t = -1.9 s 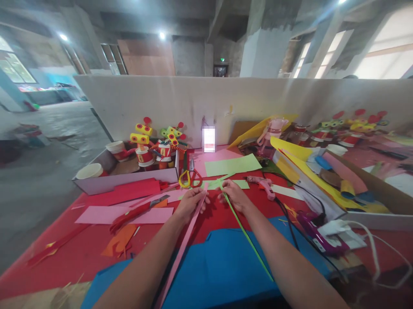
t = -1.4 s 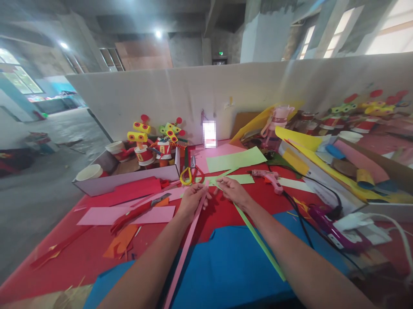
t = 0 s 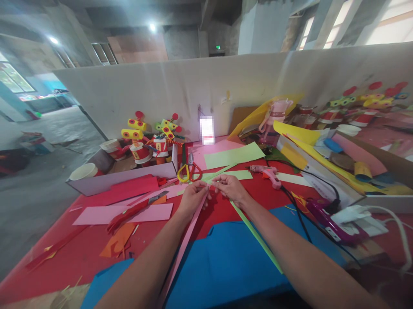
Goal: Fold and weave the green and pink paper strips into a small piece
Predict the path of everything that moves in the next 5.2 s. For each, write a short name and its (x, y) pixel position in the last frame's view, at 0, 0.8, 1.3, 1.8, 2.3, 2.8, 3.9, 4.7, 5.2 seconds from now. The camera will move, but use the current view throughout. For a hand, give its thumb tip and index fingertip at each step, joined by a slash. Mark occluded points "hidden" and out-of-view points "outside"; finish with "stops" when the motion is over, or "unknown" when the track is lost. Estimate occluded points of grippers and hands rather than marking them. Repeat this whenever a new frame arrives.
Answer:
pink paper strip: (187, 240) (197, 245) (197, 242) (232, 167) (251, 168) (245, 166) (203, 191) (155, 191) (156, 187)
green paper strip: (250, 227) (251, 226) (243, 211) (182, 163) (201, 166) (200, 169) (200, 169) (208, 167) (212, 167)
left hand: (212, 185)/(209, 189) (212, 186)/(210, 187) (197, 179)/(194, 182) (185, 174)/(181, 176) (210, 184)/(206, 187) (208, 183)/(205, 188) (211, 188)/(208, 191) stops
right hand: (209, 182)/(212, 183) (210, 187)/(212, 189) (220, 172)/(218, 177) (203, 191)/(202, 185) (208, 183)/(209, 191) (208, 184)/(209, 191) (208, 186)/(210, 189) (208, 184)/(211, 186) (210, 182)/(212, 186)

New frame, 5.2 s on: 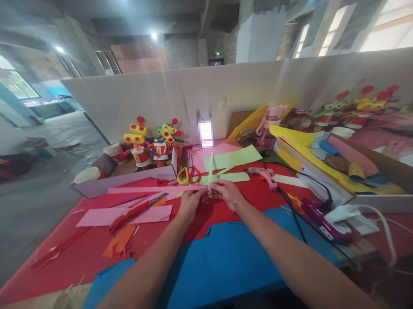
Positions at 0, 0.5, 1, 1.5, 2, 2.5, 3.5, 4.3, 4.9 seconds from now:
pink paper strip: (157, 189) (155, 192) (156, 187) (174, 163) (174, 165) (188, 162) (193, 163) (206, 167) (208, 169)
green paper strip: (210, 169) (212, 169) (214, 170) (225, 171) (225, 171) (227, 171) (238, 175) (188, 227) (169, 187)

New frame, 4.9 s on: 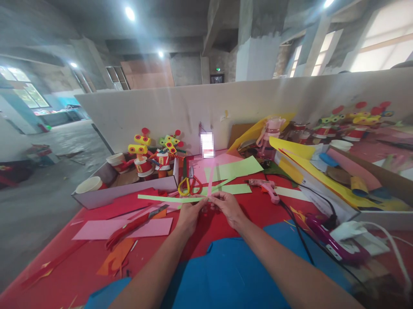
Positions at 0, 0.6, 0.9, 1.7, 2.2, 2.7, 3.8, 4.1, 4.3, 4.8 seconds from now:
pink paper strip: (210, 181) (217, 184) (229, 180) (233, 181) (241, 181) (213, 201) (163, 192) stops
green paper strip: (171, 199) (178, 185) (191, 178) (199, 182) (200, 184) (200, 184) (216, 168) (215, 170) (216, 173) (214, 175)
left hand: (209, 198)/(207, 201) (207, 196)/(204, 203) (201, 191)/(203, 197) (208, 198)/(207, 203) (209, 200)/(206, 205) (209, 203)/(207, 206) (209, 198)/(207, 205) stops

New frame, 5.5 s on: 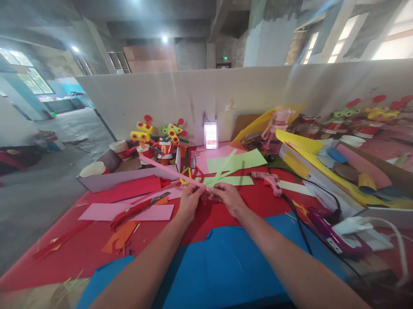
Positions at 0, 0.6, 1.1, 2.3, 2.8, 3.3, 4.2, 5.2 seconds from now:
pink paper strip: (173, 173) (185, 156) (191, 155) (216, 148) (219, 154) (218, 157) (243, 165) (240, 172)
green paper strip: (223, 167) (231, 176) (233, 174) (164, 190) (165, 179) (166, 178) (186, 155) (195, 159)
left hand: (208, 185)/(207, 190) (209, 186)/(207, 192) (209, 186)/(206, 194) (214, 190)/(214, 190) (211, 187)/(209, 192) stops

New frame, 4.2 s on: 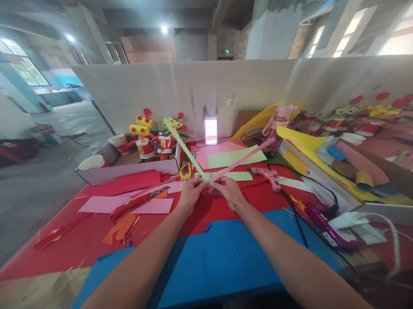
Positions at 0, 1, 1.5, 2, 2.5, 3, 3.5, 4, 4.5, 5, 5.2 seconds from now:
pink paper strip: (243, 160) (240, 167) (252, 166) (161, 209) (159, 184) (164, 179) (164, 182) (183, 174) (196, 176) (196, 177) (182, 164)
green paper strip: (185, 149) (194, 154) (198, 156) (199, 151) (212, 156) (216, 150) (219, 152) (235, 138) (227, 143) (220, 144) (238, 142)
left hand: (210, 181)/(206, 188) (209, 182)/(206, 187) (210, 183)/(207, 188) (210, 186)/(208, 188) (209, 181)/(206, 183) (210, 182)/(206, 185) (210, 182)/(206, 185) (194, 171)/(194, 171) (186, 170)/(186, 181) (190, 171)/(188, 181) (201, 175)/(199, 180)
right hand: (208, 183)/(211, 185) (210, 183)/(210, 184) (211, 182)/(211, 186) (209, 181)/(209, 183) (208, 180)/(210, 183) (211, 179)/(211, 184) (208, 181)/(211, 184) (218, 174)/(222, 177) (219, 177)/(223, 180) (216, 179)/(220, 181) (217, 175)/(221, 177)

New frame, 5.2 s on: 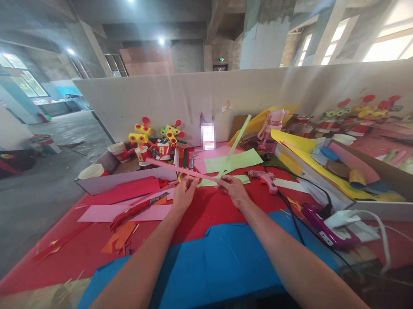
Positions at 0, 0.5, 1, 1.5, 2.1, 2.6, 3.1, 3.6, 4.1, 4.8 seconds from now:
pink paper strip: (181, 170) (183, 159) (185, 156) (188, 157) (193, 159) (207, 154) (213, 153) (231, 156) (244, 170) (234, 171)
green paper strip: (234, 147) (243, 164) (242, 167) (253, 175) (168, 225) (162, 190) (163, 190) (185, 172) (198, 166) (201, 168)
left hand: (200, 180)/(198, 185) (209, 185)/(207, 191) (207, 184)/(205, 191) (210, 187)/(207, 192) (210, 187)/(208, 189) (208, 185)/(205, 191) stops
right hand: (216, 180)/(219, 181) (208, 186)/(211, 189) (209, 185)/(210, 189) (209, 187)/(210, 189) (208, 184)/(208, 187) (208, 184)/(208, 186) (208, 186)/(208, 188) (209, 184)/(212, 186) (208, 186)/(209, 186) (209, 185)/(209, 189)

